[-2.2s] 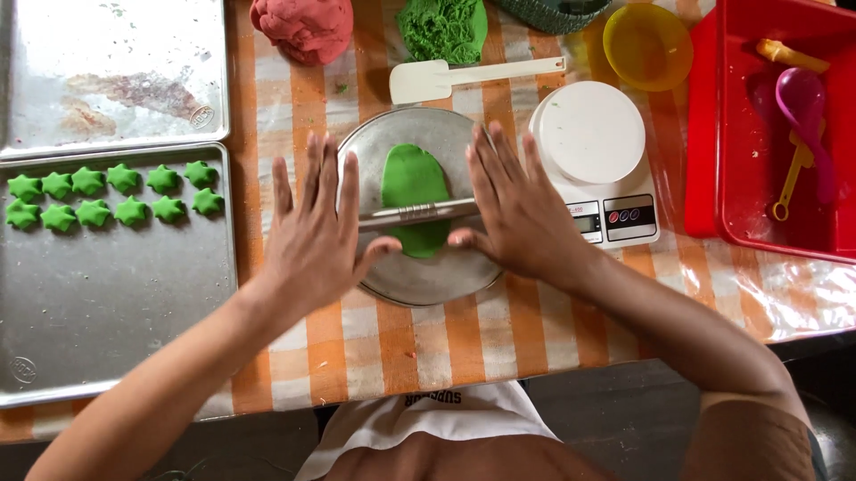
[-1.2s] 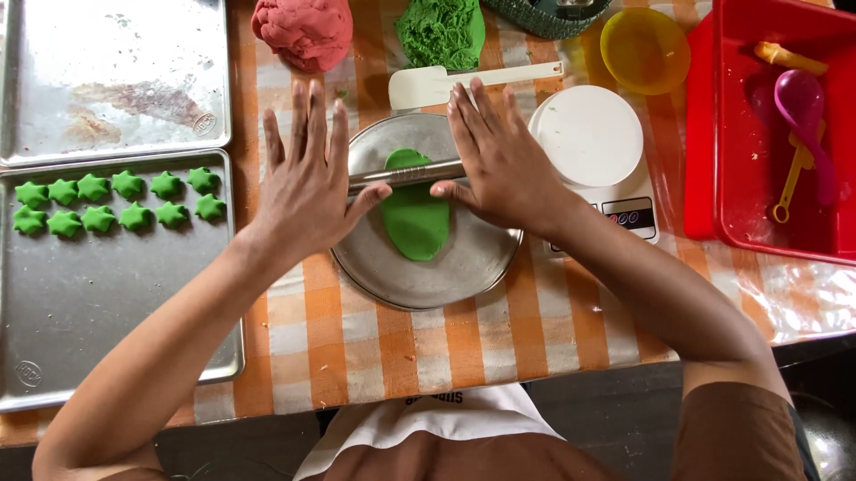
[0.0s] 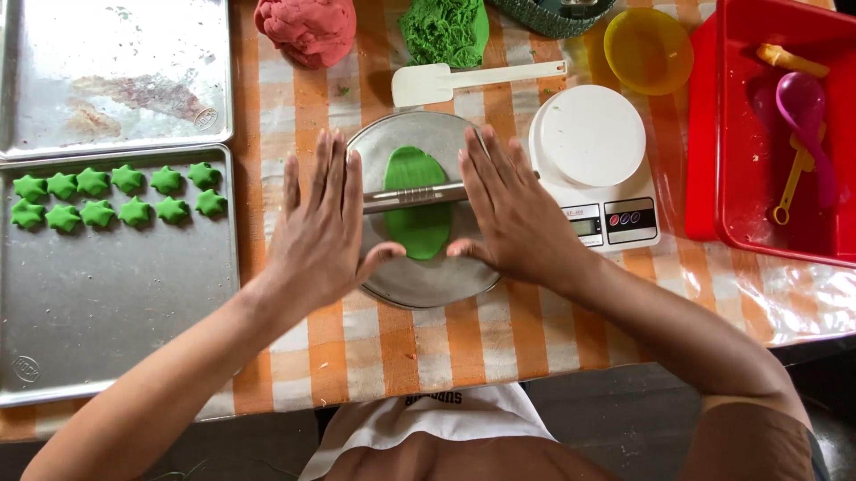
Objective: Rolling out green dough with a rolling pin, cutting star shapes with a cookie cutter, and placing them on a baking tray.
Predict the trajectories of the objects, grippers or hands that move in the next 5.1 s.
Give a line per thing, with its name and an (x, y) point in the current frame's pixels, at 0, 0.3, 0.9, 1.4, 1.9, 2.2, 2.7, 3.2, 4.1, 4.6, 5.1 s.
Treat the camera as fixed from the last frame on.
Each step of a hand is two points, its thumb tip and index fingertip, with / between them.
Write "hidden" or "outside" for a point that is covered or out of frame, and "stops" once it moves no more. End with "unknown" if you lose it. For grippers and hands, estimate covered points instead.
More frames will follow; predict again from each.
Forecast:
metal rolling pin: (412, 198) (414, 218) (417, 226) (420, 254) (416, 213) (413, 206) (411, 185) (410, 150) (412, 198) (413, 212) (413, 219)
left hand: (405, 248)/(356, 151) (412, 300)/(369, 198) (408, 277)/(363, 179) (419, 341)/(376, 239) (405, 235)/(357, 142) (406, 233)/(356, 128) (411, 222)/(364, 131) (401, 145)/(351, 51) (411, 265)/(387, 174) (410, 268)/(366, 171) (412, 278)/(381, 185)
right hand: (445, 256)/(461, 152) (456, 303)/(468, 199) (442, 275)/(463, 171) (457, 341)/(470, 235) (439, 235)/(456, 142) (445, 224)/(461, 128) (441, 227)/(459, 133) (429, 147)/(441, 66) (451, 259)/(451, 170) (444, 261)/(460, 164) (441, 279)/(450, 177)

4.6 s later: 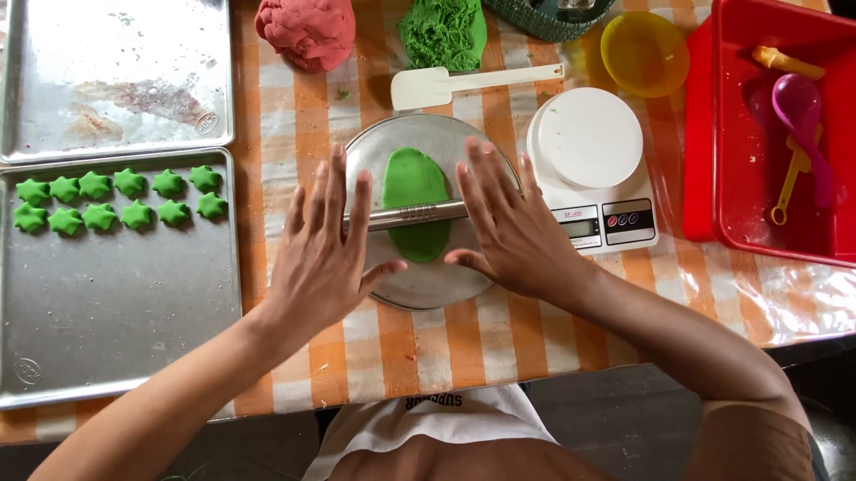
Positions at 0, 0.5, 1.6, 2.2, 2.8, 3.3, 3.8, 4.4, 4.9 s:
metal rolling pin: (412, 215) (412, 222) (412, 206) (411, 199) (411, 173) (405, 157) (401, 142) (405, 175) (407, 189)
left hand: (409, 270)/(365, 174) (411, 280)/(380, 189) (412, 232)/(378, 141) (413, 269)/(390, 181) (419, 206)/(369, 111) (402, 200)/(368, 124) (402, 163)/(353, 80) (406, 243)/(369, 153) (398, 233)/(360, 141)
right hand: (443, 263)/(457, 167) (440, 281)/(448, 180) (435, 221)/(436, 131) (441, 269)/(431, 186) (440, 200)/(458, 94) (433, 205)/(437, 125) (419, 159)/(413, 92) (439, 253)/(436, 161) (444, 232)/(461, 130)

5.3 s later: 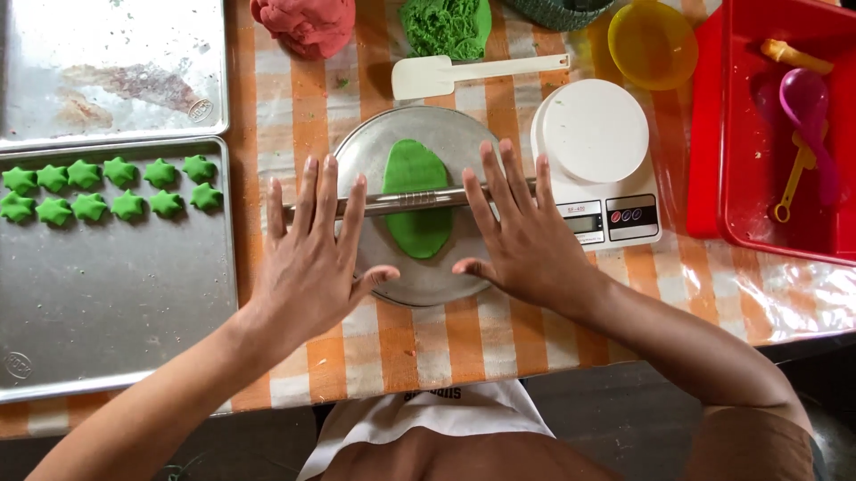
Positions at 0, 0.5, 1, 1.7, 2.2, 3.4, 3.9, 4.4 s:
metal rolling pin: (413, 202) (415, 225) (420, 233) (424, 247) (418, 208) (414, 173) (404, 174) (406, 136)
left hand: (399, 271)/(361, 175) (400, 287)/(355, 206) (410, 301)/(374, 203) (412, 337)/(379, 236) (405, 237)/(365, 147) (412, 196)/(359, 96) (381, 300)/(353, 225) (388, 299)/(360, 216)
right hand: (450, 275)/(463, 172) (471, 276)/(474, 209) (450, 294)/(468, 197) (457, 325)/(471, 228) (442, 245)/(460, 147) (435, 190)/(440, 111) (474, 179)/(466, 157) (478, 182)/(494, 158)

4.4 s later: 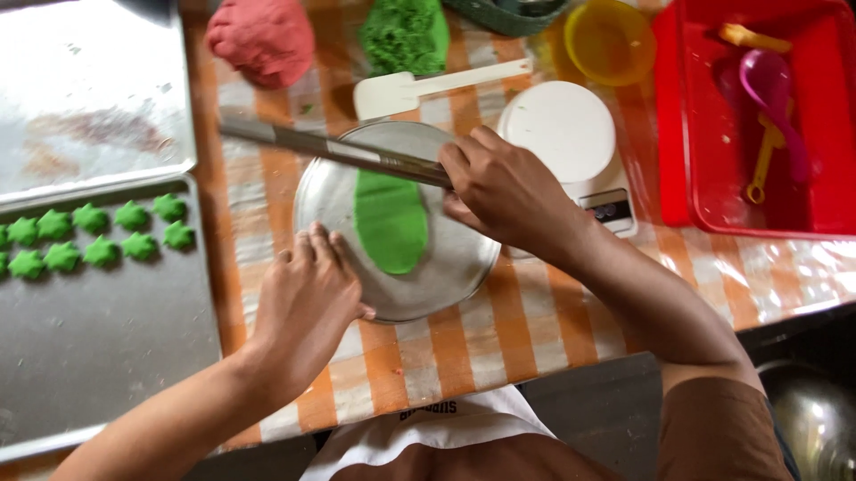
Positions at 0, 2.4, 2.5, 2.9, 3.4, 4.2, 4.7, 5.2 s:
metal cookie cutter with black handle: hidden hidden outside (371, 103) (361, 193) (410, 186) (402, 206) (401, 208)
left hand: (370, 318)/(332, 239) (377, 308)/(334, 229) (379, 306)/(332, 227) (371, 233)/(317, 141) (348, 216)/(344, 173) (378, 300)/(334, 205) stops

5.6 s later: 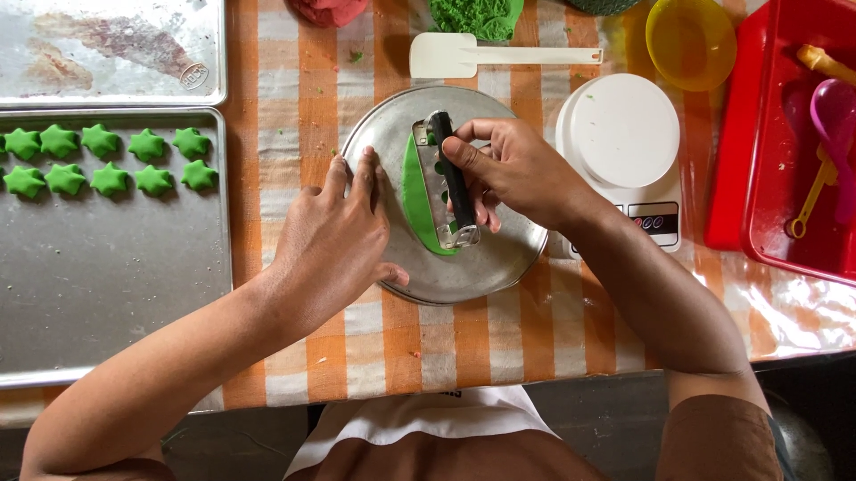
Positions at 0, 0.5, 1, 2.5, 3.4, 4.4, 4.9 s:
right hand: (441, 139)/(441, 164) (435, 155)/(437, 168) (486, 109)/(508, 80) (357, 162)/(372, 96) (352, 160)/(370, 100) (362, 151)/(377, 107) (362, 148)/(375, 106)

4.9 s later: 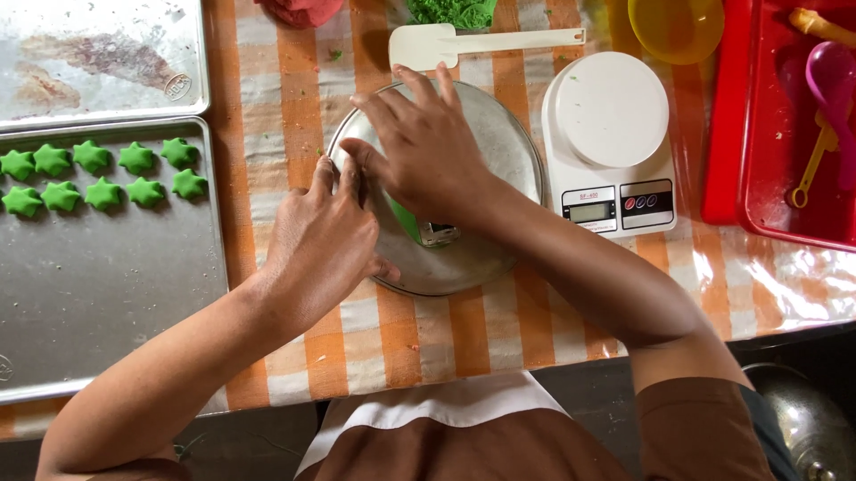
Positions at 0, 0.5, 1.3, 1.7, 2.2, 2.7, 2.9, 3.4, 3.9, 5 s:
left hand: (392, 281)/(358, 170) (393, 282)/(356, 158) (393, 280)/(356, 167) (393, 280)/(356, 164) (393, 281)/(355, 172) (393, 280)/(357, 160) (392, 282)/(357, 170) (392, 280)/(356, 174) (394, 280)/(363, 161) (444, 232)/(449, 169)
right hand: (343, 145)/(355, 103) (338, 146)/(351, 100) (336, 146)/(354, 96) (339, 141)/(355, 98) (343, 138)/(354, 100) (341, 144)/(354, 103) (346, 141)/(357, 103) (340, 146)/(354, 104) (359, 112)/(360, 75) (447, 154)/(449, 125)

